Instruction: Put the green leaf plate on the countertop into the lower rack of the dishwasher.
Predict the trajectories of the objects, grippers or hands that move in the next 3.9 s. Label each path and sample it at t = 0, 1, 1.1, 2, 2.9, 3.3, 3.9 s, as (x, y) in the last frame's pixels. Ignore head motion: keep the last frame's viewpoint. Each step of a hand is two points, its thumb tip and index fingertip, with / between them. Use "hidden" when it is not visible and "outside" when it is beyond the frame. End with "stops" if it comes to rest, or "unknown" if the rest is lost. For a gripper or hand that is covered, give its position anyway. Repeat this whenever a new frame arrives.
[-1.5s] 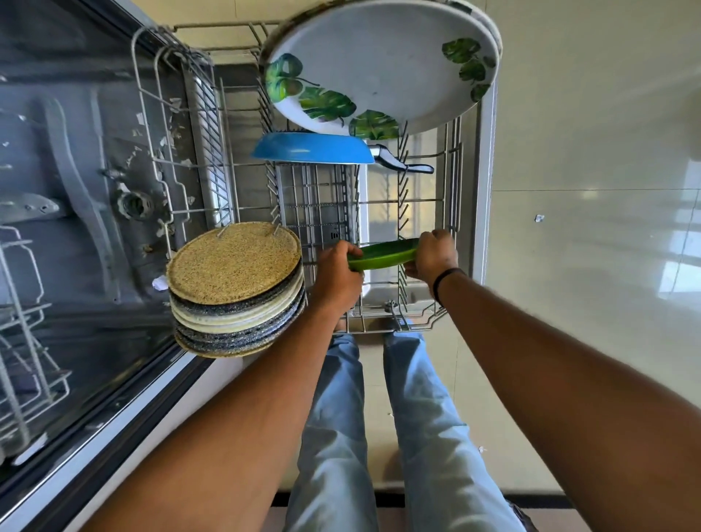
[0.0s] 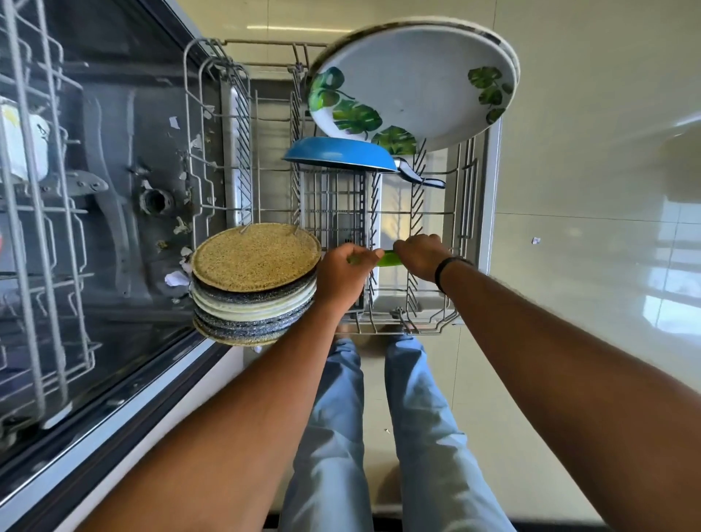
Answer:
small round green plate: (383, 259) (397, 236) (395, 237) (397, 245) stops
left hand: (380, 249)/(370, 256) (378, 208)/(374, 222) (376, 208)/(373, 223) unknown
right hand: (399, 242)/(406, 255) (418, 194)/(424, 206) (417, 194)/(423, 203) unknown

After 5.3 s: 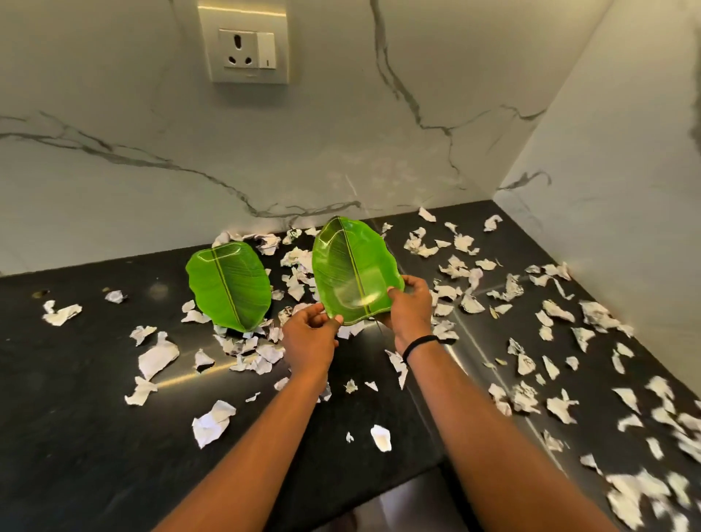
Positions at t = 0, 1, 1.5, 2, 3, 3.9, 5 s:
green leaf-shaped plate: (355, 269) hidden hidden hidden outside outside outside
left hand: (339, 319)/(325, 308) outside unknown

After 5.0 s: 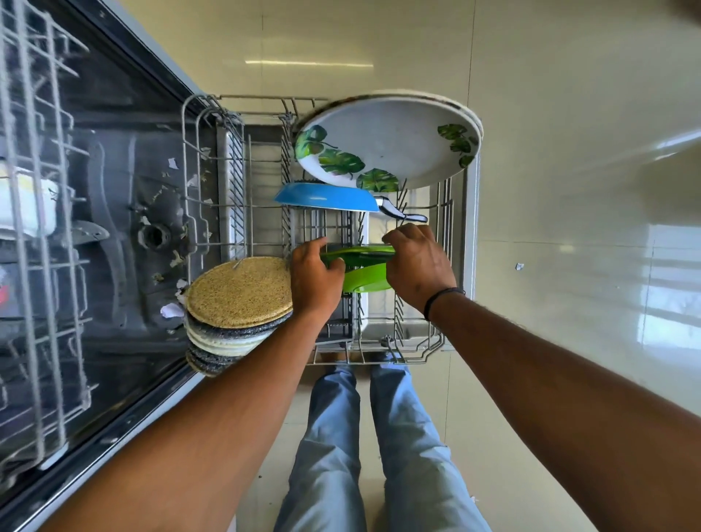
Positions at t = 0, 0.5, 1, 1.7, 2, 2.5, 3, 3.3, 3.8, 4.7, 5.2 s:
green leaf-shaped plate: (359, 255) (373, 258) stops
left hand: (340, 259)/(327, 238) (32, 379)/(29, 282) unknown

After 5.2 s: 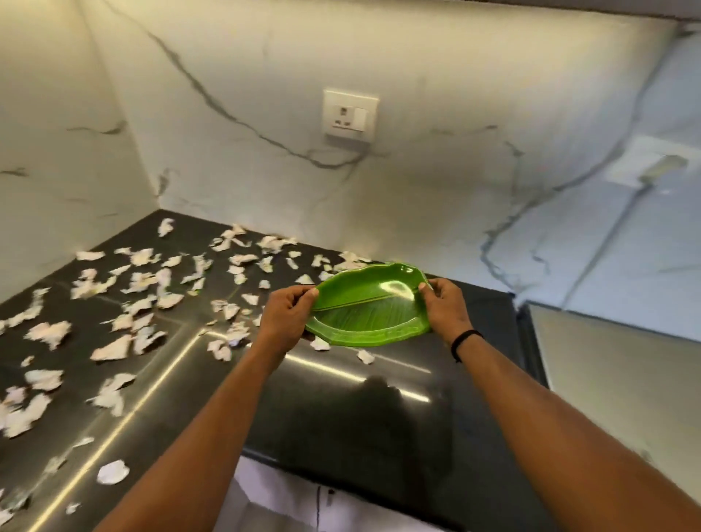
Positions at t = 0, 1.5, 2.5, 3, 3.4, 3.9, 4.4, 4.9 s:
green leaf-shaped plate: (368, 304) outside outside outside outside outside outside outside
left hand: (315, 291)/(324, 294) outside outside outside outside outside outside outside
right hand: (420, 286)/(418, 288) outside outside outside outside outside outside outside

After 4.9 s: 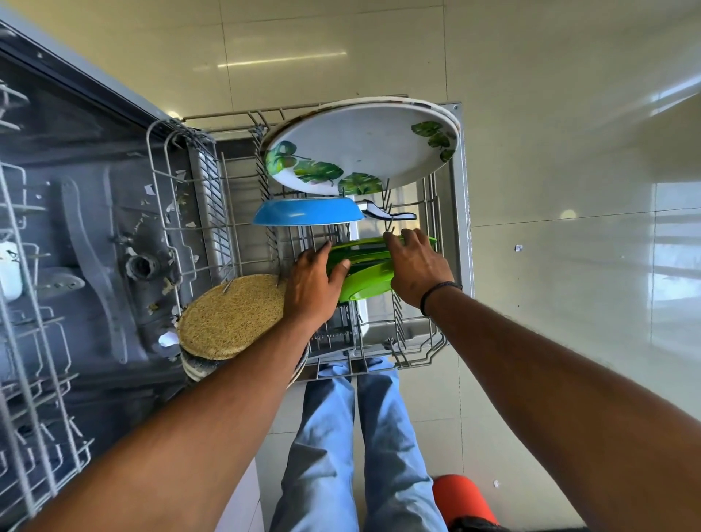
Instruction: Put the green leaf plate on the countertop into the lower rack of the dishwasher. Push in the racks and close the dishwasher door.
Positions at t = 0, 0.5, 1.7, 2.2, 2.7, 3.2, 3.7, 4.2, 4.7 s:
green leaf-shaped plate: (369, 247) (357, 250) hidden hidden (375, 265) stops
wire dishwasher rack with plates: (301, 239) (301, 239) (301, 239) (301, 239) (301, 239) (301, 239) (301, 239) (301, 239) (319, 249)
left hand: (345, 259)/(327, 239) (327, 267)/(311, 250) unknown

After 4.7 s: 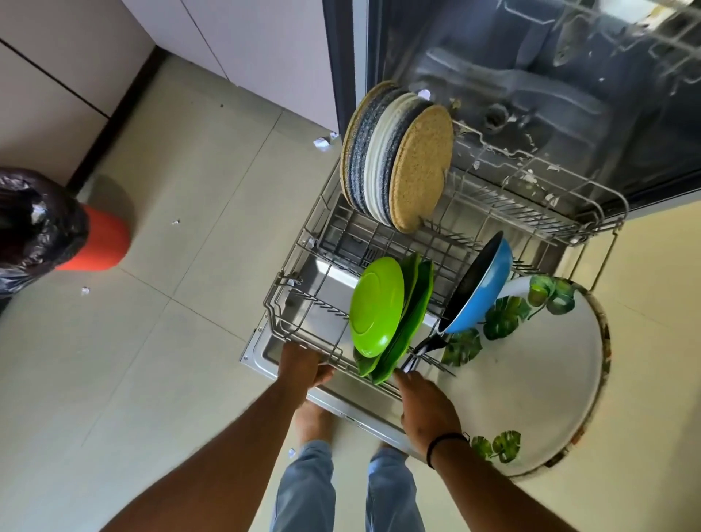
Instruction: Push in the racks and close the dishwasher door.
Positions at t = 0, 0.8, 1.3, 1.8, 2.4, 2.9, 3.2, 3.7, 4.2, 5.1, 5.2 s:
small round green plate: (377, 306) (410, 242) (438, 192) (463, 146) (487, 100) (506, 74) (507, 74) (508, 73) (508, 73) hidden hidden
green leaf-shaped plate: (402, 307) (433, 245) (461, 201) (483, 158) (504, 111) (515, 93) (512, 100) (507, 113) (507, 113) hidden hidden
green leaf-shaped plate: (409, 322) (445, 255) (473, 207) (496, 162) (520, 116) (529, 101) (526, 107) (520, 118) (520, 118) hidden hidden
wire dishwasher rack with plates: (433, 274) (461, 214) (484, 168) (503, 132) (513, 96) (523, 86) (528, 89) (536, 94) (536, 94) hidden hidden
left hand: (321, 363)/(322, 359) (342, 295)/(351, 293) (374, 246)/(375, 248) (398, 198)/(398, 198) (423, 151)/(416, 148) unknown
right hand: (405, 398)/(392, 366) (444, 325)/(430, 309) (473, 271)/(465, 269) (502, 219)/(492, 214) (530, 164)/(525, 156) (531, 158)/(535, 119) unknown

